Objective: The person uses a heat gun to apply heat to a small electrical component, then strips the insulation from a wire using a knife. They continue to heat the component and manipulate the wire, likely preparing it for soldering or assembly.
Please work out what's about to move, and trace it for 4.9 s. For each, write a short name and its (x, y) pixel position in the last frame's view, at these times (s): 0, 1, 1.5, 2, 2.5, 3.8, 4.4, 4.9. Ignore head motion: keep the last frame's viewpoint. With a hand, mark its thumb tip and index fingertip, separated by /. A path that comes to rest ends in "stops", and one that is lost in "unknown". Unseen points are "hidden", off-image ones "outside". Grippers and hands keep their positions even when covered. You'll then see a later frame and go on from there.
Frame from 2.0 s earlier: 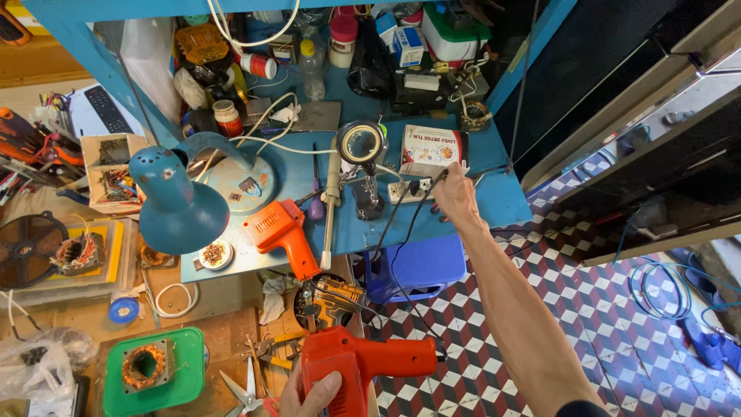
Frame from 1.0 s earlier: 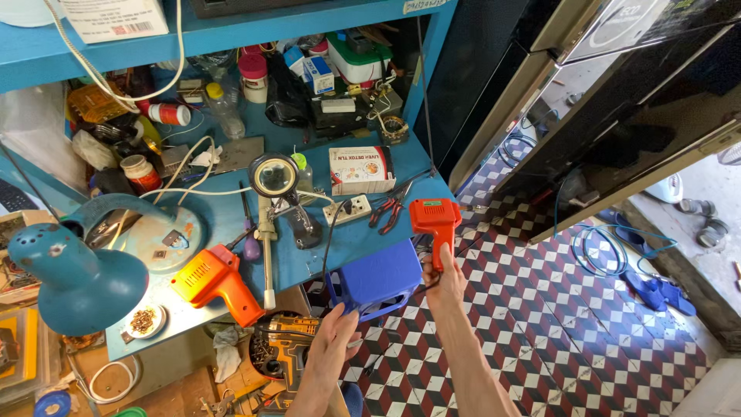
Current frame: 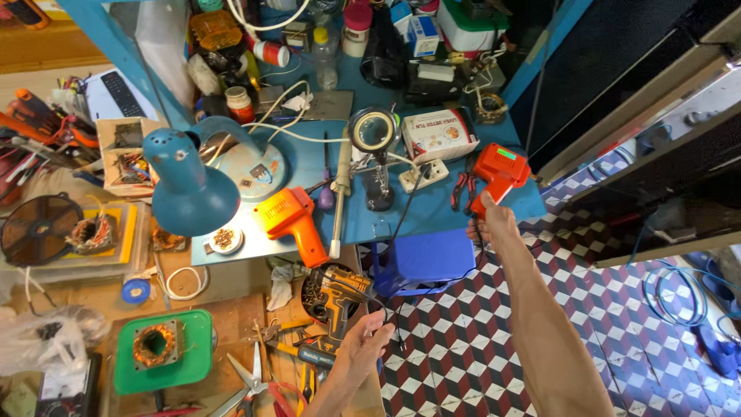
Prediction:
red soldering gun with green label: (500, 171) (481, 188) stops
orange soldering gun: (289, 219) (277, 244) (246, 320) (252, 305) (263, 309) (228, 304) (194, 319) (191, 353)
left hand: (387, 326)/(380, 314) (289, 384)/(298, 368) (184, 325)/(202, 313) (101, 366)/(120, 350) (109, 367)/(128, 352) outside/(117, 410) (132, 378)/(131, 353) (122, 393)/(142, 407)
right hand: (486, 189)/(477, 212) (319, 252)/(328, 232) (278, 324)/(284, 316) (282, 315)/(296, 304) (292, 323)/(300, 314) (260, 297)/(269, 302) (245, 309)/(256, 312) (248, 335)/(261, 328)

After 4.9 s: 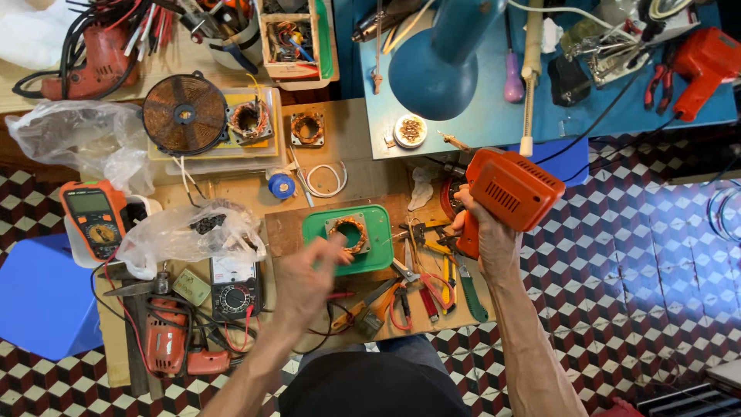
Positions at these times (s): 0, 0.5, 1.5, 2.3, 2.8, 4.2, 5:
orange soldering gun: (509, 192) (548, 267) (486, 199) (464, 209) stops
thin yellowish insulated wire: hidden hidden (372, 136) (383, 152) (386, 156) stops
left hand: (337, 245)/(344, 261) (416, 230)/(399, 227) (368, 140)/(372, 145) (380, 157)/(382, 157) (381, 161)/(381, 162) (384, 160)/(381, 160) (389, 161)/(387, 163)
right hand: (463, 195)/(463, 191) (501, 261)/(504, 249) (449, 209)/(448, 206) (431, 219)/(430, 213) (428, 217)/(427, 220) (420, 227)/(416, 214) (425, 225)/(421, 209)

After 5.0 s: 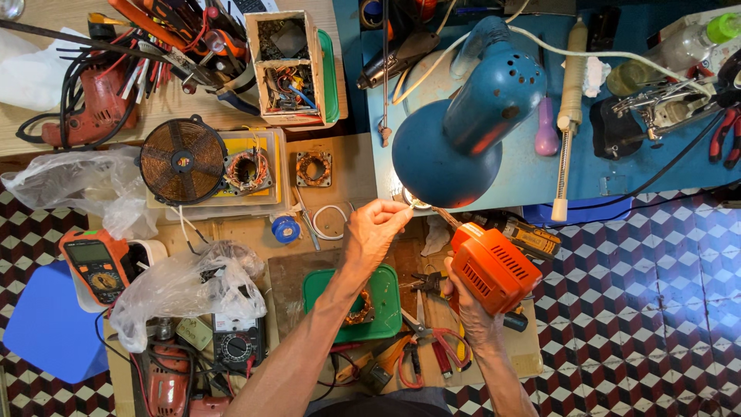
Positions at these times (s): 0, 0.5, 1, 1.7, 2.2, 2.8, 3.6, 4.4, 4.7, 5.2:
right hand: (448, 280)/(444, 263) (446, 274)/(442, 272) (445, 282)/(440, 268) (440, 267)/(440, 275) (437, 276)/(432, 264) (435, 276)/(429, 262) (435, 269)/(432, 270) stops

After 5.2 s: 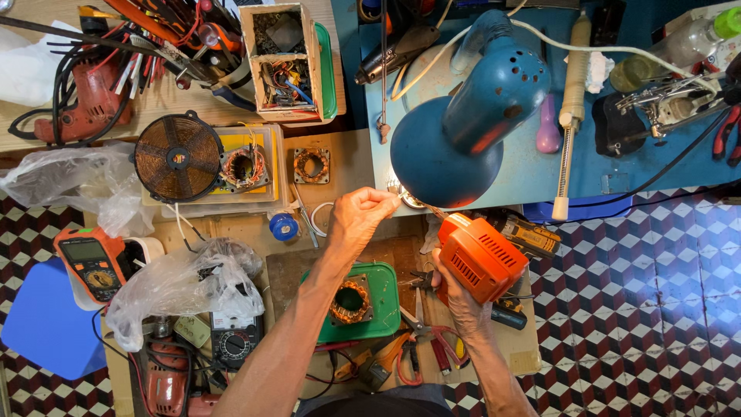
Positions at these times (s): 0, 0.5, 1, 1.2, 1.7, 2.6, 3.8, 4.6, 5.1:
orange soldering gun: (480, 257) (482, 258) (481, 259) (481, 258) (481, 257) (502, 273) (515, 183) stops
thin yellowish insulated wire: (399, 196) (401, 196) (402, 195) (401, 196) (400, 196) (395, 199) (348, 272) (351, 274) (357, 267)
left hand: (396, 202)/(394, 201) (396, 200)/(395, 199) (397, 202)/(395, 199) (397, 202)/(396, 199) (396, 202)/(395, 198) (386, 204)/(392, 208) (387, 207)/(395, 213) (392, 214)/(397, 218) (389, 209)/(396, 208)
right hand: (435, 263)/(432, 263) (435, 271)/(431, 254) (433, 270)/(429, 258) (433, 269)/(428, 256) (438, 263)/(435, 260) (473, 286)/(483, 279) (435, 222)/(443, 202) (414, 207)/(423, 184) (414, 204)/(423, 185)

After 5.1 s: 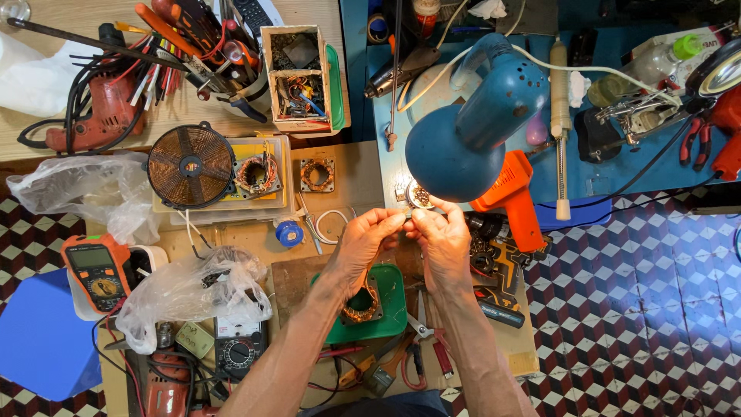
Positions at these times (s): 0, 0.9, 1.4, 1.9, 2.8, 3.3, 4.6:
orange soldering gun: (511, 190) (511, 190) (510, 191) (526, 240) (477, 273) stops
thin yellowish insulated wire: (368, 273) (395, 255) (396, 251) stops
left hand: (398, 217)/(404, 218) (410, 206)/(414, 207) (405, 208)/(407, 210) (406, 206)/(406, 208) (407, 207)/(407, 208) stops
right hand: (421, 213)/(427, 197) (430, 204)/(438, 196) (508, 227)/(541, 197) (495, 253)/(514, 235) (445, 279)/(453, 268) (445, 285)/(451, 277) (449, 289)/(436, 274)

